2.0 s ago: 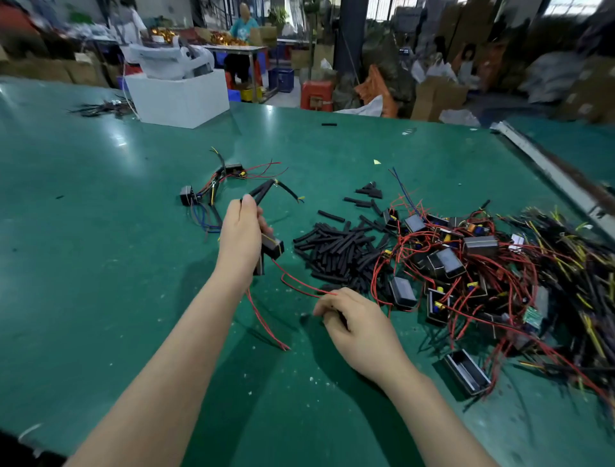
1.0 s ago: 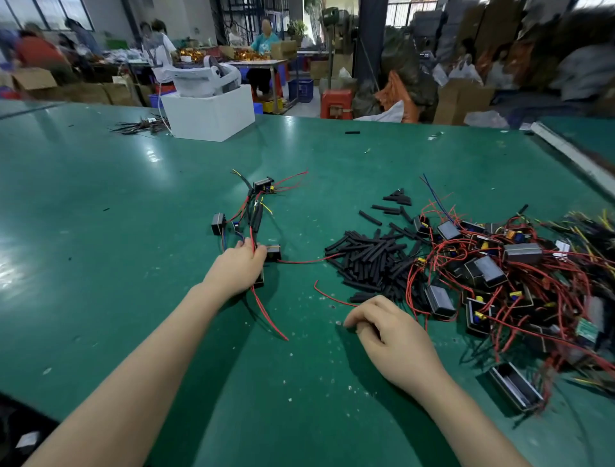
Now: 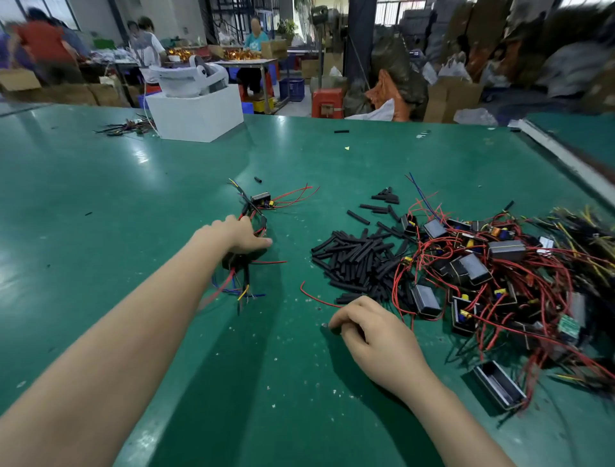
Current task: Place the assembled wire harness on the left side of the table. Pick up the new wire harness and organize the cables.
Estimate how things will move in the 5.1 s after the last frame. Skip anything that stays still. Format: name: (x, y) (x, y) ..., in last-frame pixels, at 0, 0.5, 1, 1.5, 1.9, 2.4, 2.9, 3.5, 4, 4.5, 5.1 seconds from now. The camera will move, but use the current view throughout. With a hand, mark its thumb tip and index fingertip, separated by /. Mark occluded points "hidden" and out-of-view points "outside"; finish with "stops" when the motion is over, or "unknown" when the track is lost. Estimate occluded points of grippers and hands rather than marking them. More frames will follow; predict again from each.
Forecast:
wire harness with blue and red leads: (247, 214) (236, 223) stops
gray module with red wires: (506, 249) (506, 249) (506, 249) (506, 249) (495, 239) (498, 251) (500, 257) outside (442, 238) (428, 270) (438, 282)
left hand: (269, 238)/(244, 221) (359, 249)/(358, 236) (465, 284)/(484, 274) (428, 287)/(437, 279) (412, 274)/(430, 273) (416, 279)/(437, 277) (417, 277)/(444, 276) (420, 280)/(447, 279) (402, 262)/(443, 271) (415, 274)/(413, 250) (433, 287)/(421, 252)
right hand: (345, 322)/(326, 325) (366, 306)/(350, 301) (507, 281)/(502, 277) (518, 257)/(522, 253) (576, 212)/(565, 232) (586, 241)/(585, 235) (504, 239)/(489, 209) outside (460, 244)/(445, 226) (449, 272)/(446, 250) (455, 276)/(445, 278)

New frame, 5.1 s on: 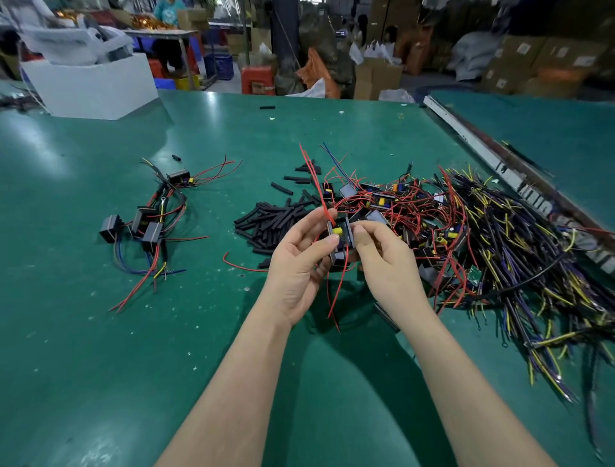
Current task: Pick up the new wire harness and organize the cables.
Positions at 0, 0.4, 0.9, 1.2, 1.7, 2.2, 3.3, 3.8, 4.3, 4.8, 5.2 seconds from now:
gray module with red wires: (341, 234) (343, 233) (331, 233) (334, 237) (339, 237) (341, 187) (393, 196) stops
gray module harness with red and black wires: (348, 191) (348, 191) (348, 191) (348, 191) (348, 191) hidden (351, 191) (362, 172) (321, 47) (435, 79) (364, 148)
left hand: (337, 239)/(328, 210) (339, 242)/(333, 217) (340, 245)/(336, 219) (343, 247)/(339, 221) (347, 244)/(343, 225) (349, 187)/(355, 189) (336, 178)/(341, 185) (368, 183)/(369, 168) (333, 49)/(307, 40) (440, 84)/(434, 56) (363, 146)/(346, 137)
right hand: (356, 227)/(346, 230) (357, 226)/(345, 224) (336, 240)/(335, 223) (339, 243)/(337, 227) (346, 239)/(345, 227) (365, 238)/(357, 229) (386, 233)/(446, 208) (377, 241)/(417, 211) (378, 238)/(415, 209) (379, 215)/(408, 189) (408, 202)/(401, 202)

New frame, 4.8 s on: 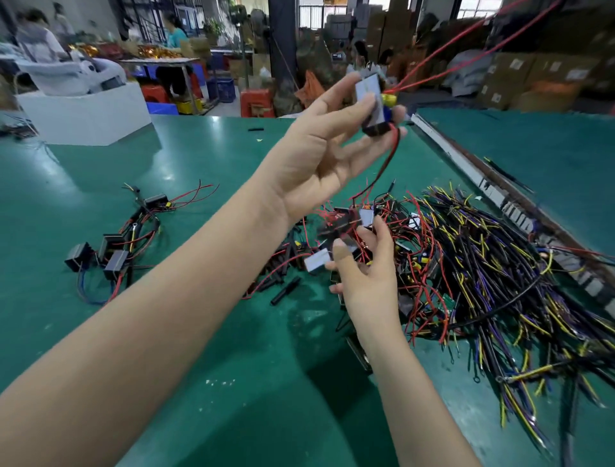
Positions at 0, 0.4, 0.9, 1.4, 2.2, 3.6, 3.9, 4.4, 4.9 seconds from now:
gray module harness with red and black wires: (372, 104) (319, 172) (341, 247) (342, 249) (324, 254) (370, 336) (332, 285) (332, 280) (335, 284)
left hand: (377, 110)/(370, 82) (320, 169)/(304, 160) (344, 255)/(340, 232) (326, 258)/(336, 272) (328, 265)/(325, 277) (301, 230)/(337, 241) (307, 246)/(322, 237) (262, 224)/(261, 211) (233, 207)/(220, 184)
right hand: (338, 239)/(370, 211) (367, 226)/(359, 225) (357, 245)/(358, 243) (362, 249)/(358, 245) (352, 236)/(336, 238) (363, 234)/(347, 232) (303, 281)/(309, 262) (306, 272)/(313, 265) (320, 246)/(315, 243)

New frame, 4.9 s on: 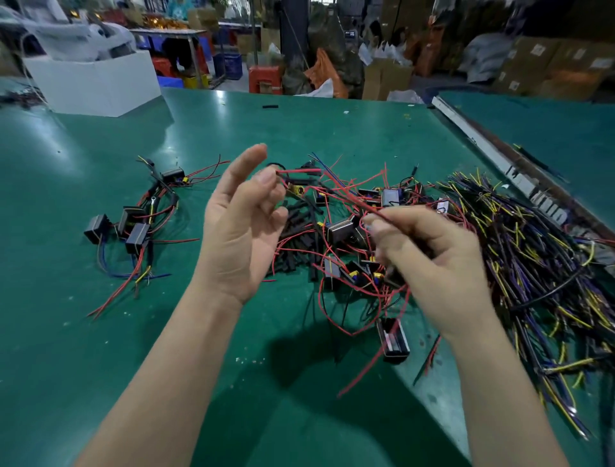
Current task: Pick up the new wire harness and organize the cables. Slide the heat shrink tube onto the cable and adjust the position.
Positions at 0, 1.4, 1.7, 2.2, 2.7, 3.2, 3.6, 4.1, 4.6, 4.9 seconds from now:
gray module harness with red and black wires: (396, 265) (336, 236) (326, 245) (333, 282) (280, 327) (292, 342) (305, 362) (291, 347) (283, 334) (272, 332)
left hand: (277, 180)/(267, 152) (260, 199)/(259, 199) (234, 191)/(242, 193) (313, 232)/(301, 207) (263, 236)/(272, 245) (281, 245)/(289, 259) (299, 261)/(308, 272) (298, 263)/(303, 268) (287, 254)/(293, 254) (287, 253)/(292, 252)
right hand: (369, 225)/(366, 222) (442, 197)/(444, 200) (439, 197)/(428, 208) (349, 226)/(369, 191) (293, 276)/(325, 226) (302, 253)/(297, 247) (301, 256)/(298, 253) (313, 239)/(319, 230) (303, 208)/(290, 209) (294, 214)/(288, 209)

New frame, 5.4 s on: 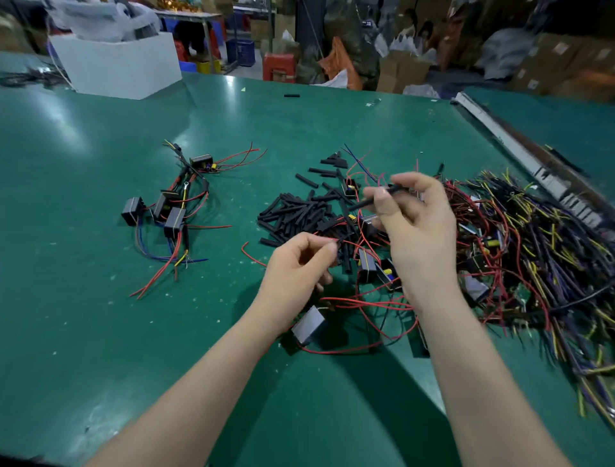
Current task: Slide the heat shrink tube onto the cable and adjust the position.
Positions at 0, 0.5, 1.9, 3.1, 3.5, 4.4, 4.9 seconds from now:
gray module harness with red and black wires: (307, 325) (304, 322) (303, 327) (311, 302) stops
black heat shrink tube: (373, 198) (369, 210) (355, 220) (371, 215) (371, 223) (361, 213) (362, 225)
left hand: (332, 246)/(334, 251) (319, 238)/(324, 245) (335, 253)/(317, 249) (339, 255)/(341, 259) (334, 252)/(338, 259) (331, 248)/(336, 257) (342, 257)/(345, 265)
right hand: (378, 188)/(393, 178) (366, 206)/(385, 194) (353, 223)/(365, 195) (357, 221)/(365, 206) (350, 225)/(346, 228) (340, 224)/(334, 237) (378, 200)/(381, 188)

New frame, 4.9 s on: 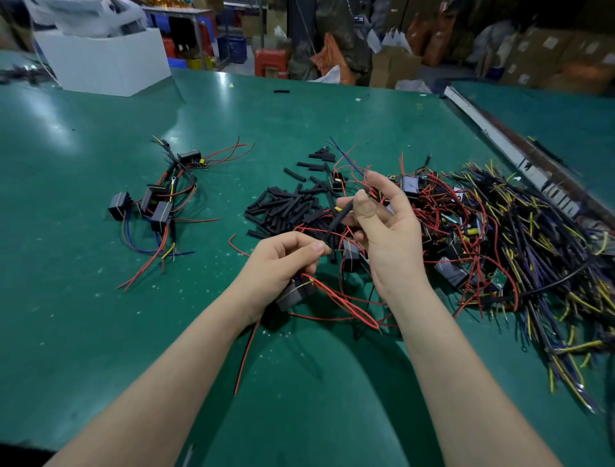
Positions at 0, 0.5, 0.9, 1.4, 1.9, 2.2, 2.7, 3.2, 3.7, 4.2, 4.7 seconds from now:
gray module harness with red and black wires: (294, 294) (291, 291) (293, 292) (301, 281) (306, 280) (316, 277) (286, 300) (288, 297) (289, 305) stops
black heat shrink tube: (342, 214) (343, 208) (336, 210) (337, 210) (332, 226) (338, 239) (288, 268) (278, 254) (285, 243) (283, 238) (285, 237)
left hand: (323, 245)/(327, 254) (316, 233)/(324, 240) (315, 234)/(322, 245) (318, 244)/(319, 245) (323, 245)/(323, 234) (314, 250)/(320, 260) (308, 228)/(319, 230) (280, 223)/(298, 229) (315, 226)/(314, 244) (310, 227)/(311, 236) (313, 228)/(311, 238)
right hand: (357, 189)/(360, 177) (346, 196)/(353, 178) (333, 204)/(347, 188) (328, 210)/(359, 183) (341, 203)/(332, 207) (364, 193)/(350, 194) (340, 203)/(338, 194) (309, 229)/(307, 230) (329, 194)/(326, 193) (309, 223)/(301, 221) (316, 199)/(313, 197)

